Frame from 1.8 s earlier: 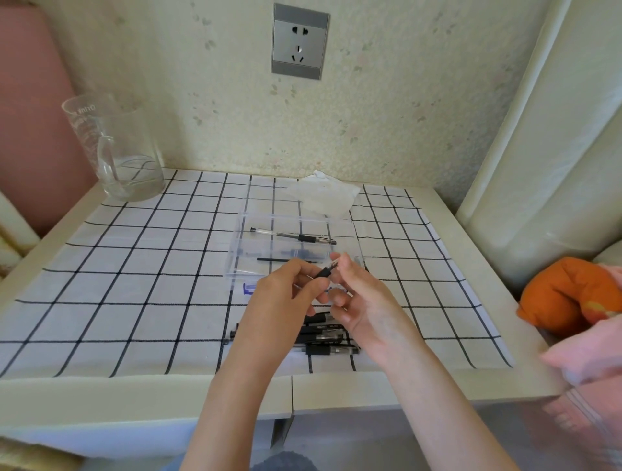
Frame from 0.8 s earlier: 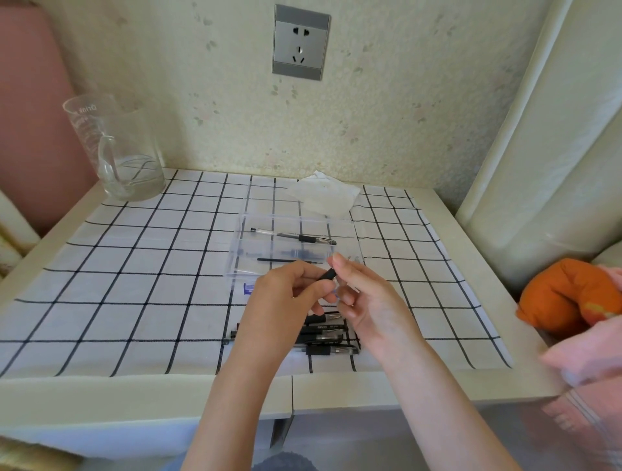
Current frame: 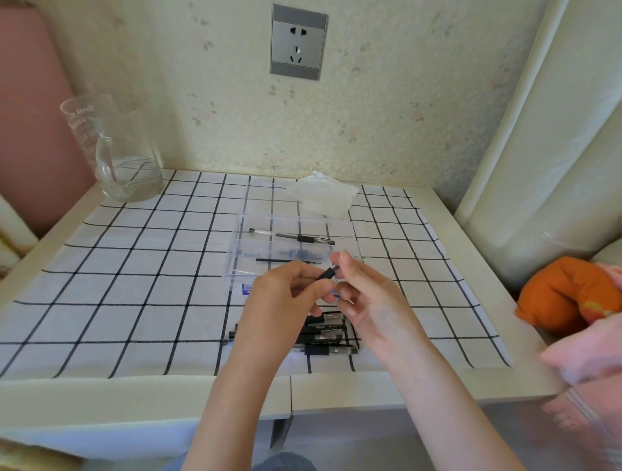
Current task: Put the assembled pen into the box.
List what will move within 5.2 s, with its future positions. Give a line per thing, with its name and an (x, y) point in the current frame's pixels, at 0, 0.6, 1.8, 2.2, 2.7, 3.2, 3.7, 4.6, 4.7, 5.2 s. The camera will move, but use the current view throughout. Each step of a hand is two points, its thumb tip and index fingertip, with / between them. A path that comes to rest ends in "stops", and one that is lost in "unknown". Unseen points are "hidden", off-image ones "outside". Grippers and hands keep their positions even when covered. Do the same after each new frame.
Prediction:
black-grip gel pen: (324, 276) (318, 274) (321, 280) (320, 277) (320, 218) (290, 239) stops
black-grip gel pen: hidden (309, 331) (309, 331) (309, 331) (309, 331) (309, 331) (311, 296) (306, 285) (302, 286) (301, 274)
clear pen cap with black clip: hidden (352, 324) (337, 267) (336, 265) (347, 207) (325, 239) hidden hidden hidden hidden
clear pen cap with black clip: hidden hidden hidden hidden hidden hidden (333, 293) (337, 266) (342, 269) (364, 342)
left hand: (331, 278)/(333, 276) (322, 273)/(326, 270) (324, 283)/(331, 279) (324, 279)/(326, 267) (300, 294)/(311, 288) (311, 310)/(316, 299) (305, 288)/(313, 287) (340, 268)/(338, 276) (336, 274)/(329, 277) (310, 268)/(316, 269)
right hand: (339, 258)/(325, 261) (351, 317)/(355, 311) (342, 264)/(335, 259) (340, 262)/(334, 258) (351, 208)/(349, 201) (346, 223)/(332, 216) (358, 259)/(342, 252) (340, 255)/(326, 265) (345, 255)/(331, 264) (348, 321)/(360, 310)

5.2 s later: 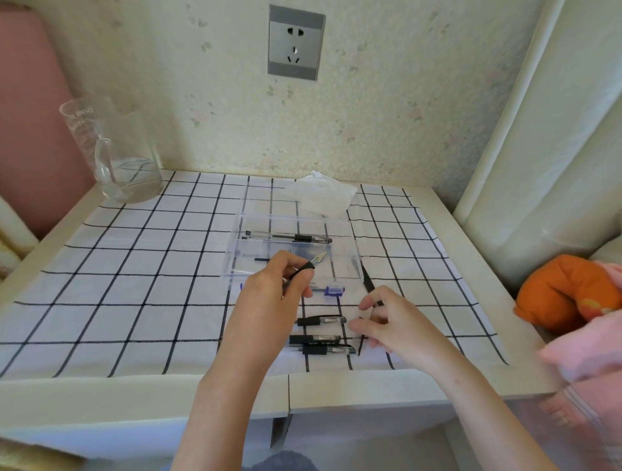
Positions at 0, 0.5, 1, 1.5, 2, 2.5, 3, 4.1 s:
black-grip gel pen: (297, 273) (307, 274) (316, 268) stops
silver pen tip cone: (319, 259) (328, 265) (327, 262) (328, 257) (327, 259) (326, 257) (329, 258) (369, 304)
left hand: (308, 267)/(313, 268) (323, 271)/(325, 269) (317, 266)/(332, 279) (319, 264)/(327, 278) stops
right hand: (346, 320)/(358, 309) (326, 260)/(321, 265) (331, 256)/(318, 253) (329, 247)/(317, 256) (324, 251)/(317, 263) (328, 255)/(310, 258) (330, 248)/(317, 259) (368, 308)/(363, 300)

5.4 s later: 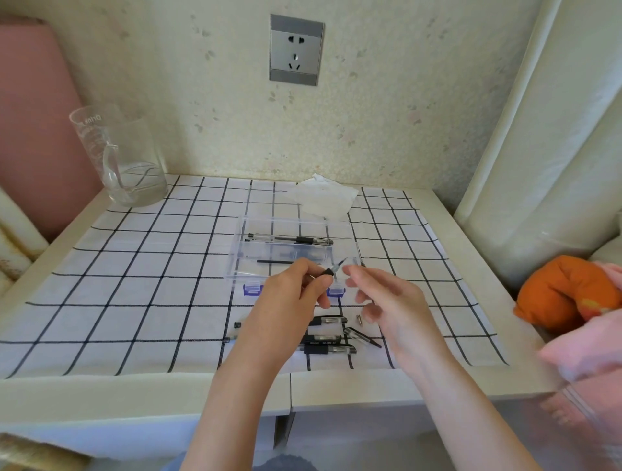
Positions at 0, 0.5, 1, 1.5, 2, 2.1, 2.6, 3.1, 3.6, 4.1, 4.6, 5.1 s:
black-grip gel pen: (322, 274) (318, 281) (303, 277) (290, 266) (286, 265) (287, 265) (287, 266) (289, 266) (291, 265) (292, 263) (295, 262) (298, 263)
pale empty pen refill: (341, 263) (349, 260) (387, 292) (352, 301) stops
black ink pen refill: hidden hidden hidden hidden hidden hidden hidden (318, 239) (349, 222) (344, 229) (307, 252) (310, 252)
left hand: (327, 271)/(332, 278) (320, 278)/(323, 284) (307, 272)/(310, 277) (292, 263)/(298, 269) (289, 263)/(295, 270) (289, 263)/(295, 272) (292, 264)/(297, 271) (292, 264)/(298, 271) (294, 264)/(299, 264) (296, 263)/(302, 262) (301, 261)/(308, 260) (304, 262)/(308, 261)
right hand: (352, 271)/(343, 271) (381, 233)/(373, 241) (373, 244)/(374, 255) (352, 230)/(344, 229) (297, 270)/(303, 276) (295, 271)/(302, 276) (303, 266)/(310, 272) (324, 237)/(301, 233) (378, 192)/(360, 209) (376, 201)/(358, 217) (307, 250)/(298, 269) (347, 319)/(351, 318)

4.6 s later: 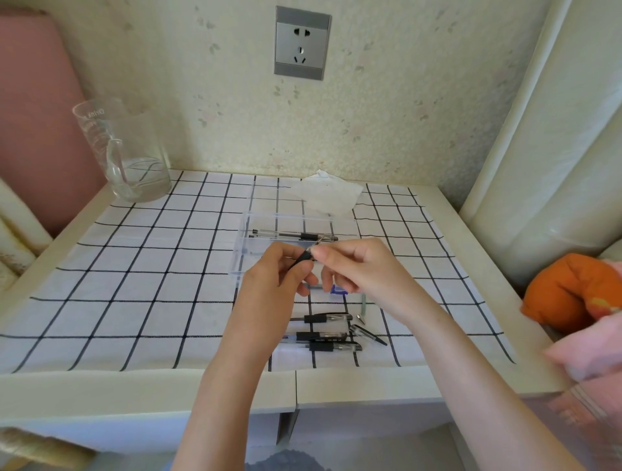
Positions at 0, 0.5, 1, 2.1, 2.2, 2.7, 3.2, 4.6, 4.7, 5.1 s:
black-grip gel pen: (301, 258) (304, 260) (305, 261) (307, 260) (307, 261) (308, 261) (312, 263) stops
silver pen tip cone: (361, 319) (358, 317) (357, 240) (323, 248) (321, 251) (321, 251) (323, 255) stops
left hand: (307, 257)/(314, 257) (310, 259)/(314, 257) (311, 261)/(315, 258) (314, 261)/(318, 260) (313, 261)/(319, 260) (313, 262)/(317, 259) (316, 264)/(321, 261) (316, 263)/(320, 262) (319, 265)/(323, 264) (321, 266)/(323, 265)
right hand: (313, 247)/(304, 265) (352, 317)/(357, 315) (361, 244)/(354, 238) (322, 252)/(315, 249) (316, 252)/(316, 255) (327, 243)/(314, 242) (322, 249)/(315, 255) (323, 253)/(312, 248) (322, 252)/(311, 252) (321, 245)/(314, 254)

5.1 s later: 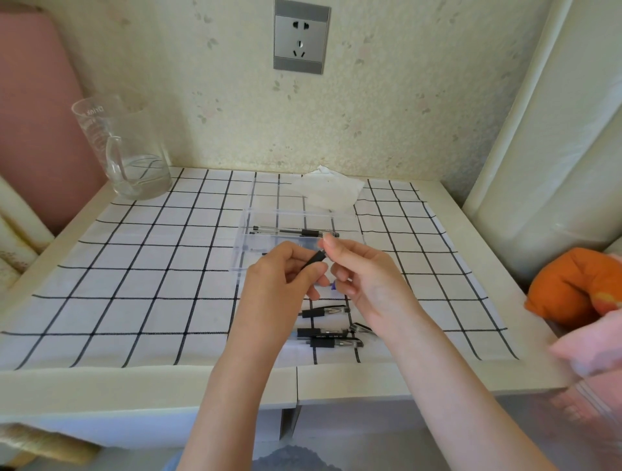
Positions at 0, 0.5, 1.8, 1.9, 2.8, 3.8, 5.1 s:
black-grip gel pen: (314, 258) (308, 257) (316, 260) (315, 261) (330, 210) (287, 231) (287, 231)
black-grip gel pen: (311, 313) (311, 313) (311, 313) (311, 313) (311, 313) (312, 286) (300, 269)
clear pen cap with black clip: (363, 328) (359, 326) (331, 247) (330, 250) (363, 203) hidden hidden
clear pen cap with black clip: (335, 309) (335, 309) (335, 309) (335, 309) (335, 309) (333, 276) (344, 308)
left hand: (321, 262)/(323, 261) (309, 254)/(315, 251) (314, 262)/(323, 262) (313, 262)/(324, 263) (302, 284)/(306, 277) (313, 287)/(315, 277) (311, 263)/(309, 263)
right hand: (321, 241)/(314, 250) (356, 327)/(353, 319) (336, 237)/(328, 232) (335, 240)/(327, 234) (373, 198)/(371, 193) (346, 246)/(336, 246) (344, 309)/(345, 307)

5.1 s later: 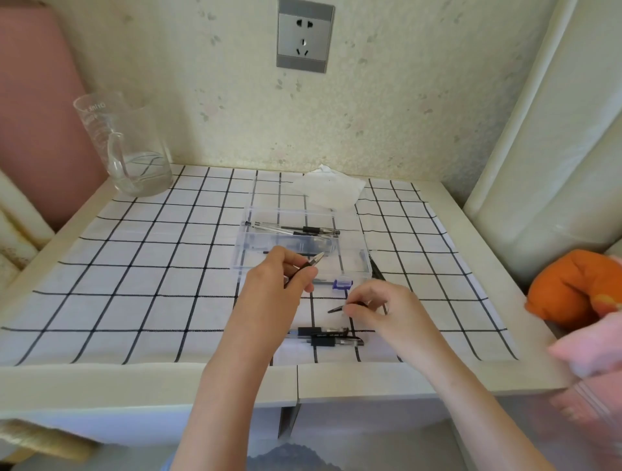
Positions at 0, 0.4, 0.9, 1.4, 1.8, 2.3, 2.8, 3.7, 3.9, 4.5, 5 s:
black-grip gel pen: (302, 268) (311, 269) (325, 271) (326, 267) (323, 266) (323, 264) (325, 266) (320, 269) (320, 270) (325, 269) (316, 277)
silver pen tip cone: (319, 257) (328, 260) (336, 268) (338, 263) (335, 262) (334, 260) (336, 262) (363, 320) stops
black ink pen refill: hidden hidden hidden hidden hidden hidden hidden (333, 262) (334, 263) (336, 264) (399, 262)
left hand: (313, 261)/(311, 262) (322, 267)/(317, 265) (331, 268)/(329, 277) (334, 266)/(329, 269) (332, 265)/(328, 267) (333, 262)/(328, 265) (334, 265)/(330, 266) (328, 266)/(325, 269) (329, 266)/(326, 269) (336, 268)/(332, 270) (328, 275)/(322, 275)
right hand: (345, 308)/(346, 306) (346, 287)/(342, 289) (337, 260)/(327, 260) (332, 259)/(324, 265) (332, 260)/(324, 262) (335, 256)/(321, 260) (334, 256)/(325, 262) (358, 326)/(356, 320) (361, 334)/(361, 318) (339, 261)/(329, 266) (408, 219)/(402, 227)

